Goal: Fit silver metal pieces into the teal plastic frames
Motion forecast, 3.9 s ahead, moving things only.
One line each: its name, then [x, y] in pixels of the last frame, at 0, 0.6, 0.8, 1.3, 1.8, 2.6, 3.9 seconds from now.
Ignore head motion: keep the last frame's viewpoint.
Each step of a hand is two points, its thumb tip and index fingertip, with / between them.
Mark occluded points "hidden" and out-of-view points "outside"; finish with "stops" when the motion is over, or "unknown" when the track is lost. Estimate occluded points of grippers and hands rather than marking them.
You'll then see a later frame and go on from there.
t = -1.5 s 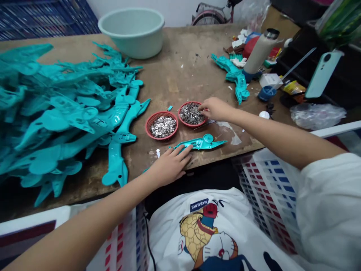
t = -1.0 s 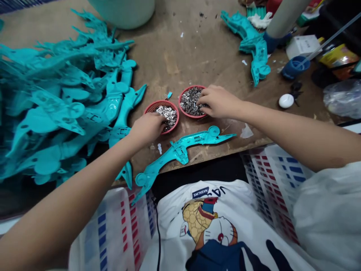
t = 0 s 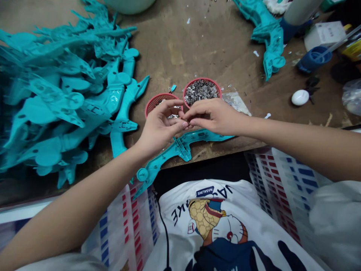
small silver metal piece: [185, 120] [187, 122] [189, 123] [193, 124] [191, 125] hidden hidden
left hand: [193, 126]/[184, 104] [197, 126]/[185, 115] [197, 126]/[185, 117] [196, 128]/[194, 126] [196, 129]/[193, 125] [177, 115]/[177, 112] [179, 113]/[165, 106]
right hand: [190, 122]/[181, 123] [186, 126]/[185, 124] [187, 126]/[187, 123] [190, 128]/[193, 117] [188, 129]/[191, 118] [211, 144]/[213, 148] [171, 111]/[172, 111]

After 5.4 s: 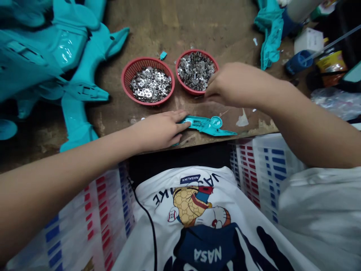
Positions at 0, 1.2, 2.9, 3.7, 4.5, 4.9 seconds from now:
teal plastic frame: [189, 123] [188, 122] [191, 120] [190, 119] [187, 119] outside
thin metal pick tool: hidden hidden [200, 98] [196, 106] [209, 92] [209, 92]
left hand: [180, 135]/[190, 125] [182, 125]/[190, 110] [185, 125]/[188, 120] [184, 125]/[187, 120] [184, 124]/[191, 118] [180, 127]/[218, 110]

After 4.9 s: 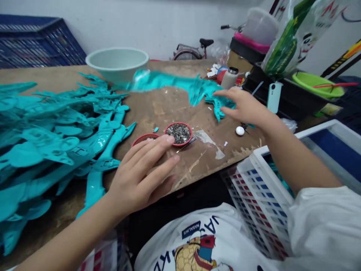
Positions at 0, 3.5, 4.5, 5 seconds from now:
teal plastic frame: [183, 84] [211, 101] stops
teal plastic frame: hidden [174, 176] [172, 169] [172, 169]
left hand: [168, 169]/[181, 156] [164, 185]/[167, 173] [162, 158]/[159, 157] [152, 149]/[156, 149]
right hand: [218, 112]/[210, 97] [186, 130]/[183, 130] [187, 149]/[183, 150] [195, 158]/[191, 159]

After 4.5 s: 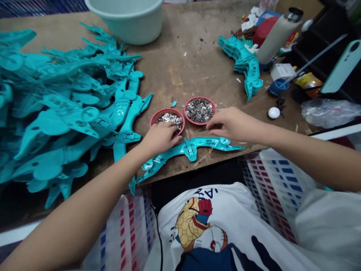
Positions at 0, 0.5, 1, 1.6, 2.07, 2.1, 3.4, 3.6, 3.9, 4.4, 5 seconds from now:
teal plastic frame: [190, 147] [190, 147] [190, 147] [190, 147] [190, 147] [190, 147] [198, 146] [199, 145] stops
small silver metal piece: hidden hidden [184, 128] [196, 137] [197, 140] [197, 141] hidden hidden hidden hidden hidden
left hand: [180, 136]/[177, 134] [171, 126]/[174, 125] [181, 132]/[184, 131] [200, 141]/[192, 134] [203, 143]/[193, 136] [202, 142]/[194, 136] [191, 163]/[194, 160] [191, 163]/[193, 158] [191, 163]/[195, 157] [190, 163]/[198, 146] [187, 162]/[196, 147]
right hand: [210, 129]/[205, 131] [214, 139]/[210, 140] [216, 139]/[213, 142] [202, 139]/[201, 136] [199, 141]/[193, 143] [200, 140]/[193, 142] [204, 143]/[202, 146] [205, 142]/[202, 146] [207, 135]/[203, 137] [214, 125]/[210, 126] [211, 142]/[209, 142]

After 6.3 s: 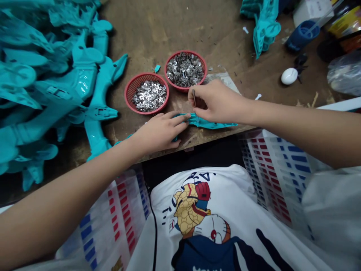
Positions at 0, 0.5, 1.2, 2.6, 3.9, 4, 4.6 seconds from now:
teal plastic frame: [190, 119] [190, 119] [189, 118] [218, 6] stops
thin metal pick tool: [195, 98] [196, 96] hidden hidden hidden hidden [178, 95]
left hand: [178, 139]/[185, 127] [178, 139]/[185, 127] [177, 138]/[186, 125] [185, 138]/[181, 140] [191, 137]/[195, 139] [189, 138]/[187, 141] [198, 158]/[196, 157]
right hand: [197, 106]/[189, 104] [197, 104]/[187, 103] [197, 98]/[190, 97] [155, 29]/[144, 5] unknown

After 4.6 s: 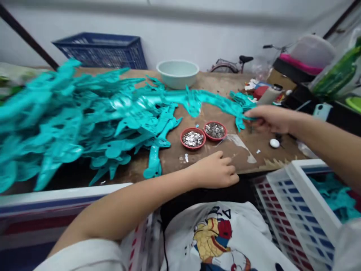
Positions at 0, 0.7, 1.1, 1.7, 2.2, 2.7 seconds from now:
teal plastic frame: [137, 128] [214, 159] [211, 157] stops
left hand: [231, 177]/[227, 179] [206, 176]/[215, 166] [204, 150]/[203, 148] [193, 143]/[193, 147] [192, 142]/[195, 144] [193, 143]/[196, 144]

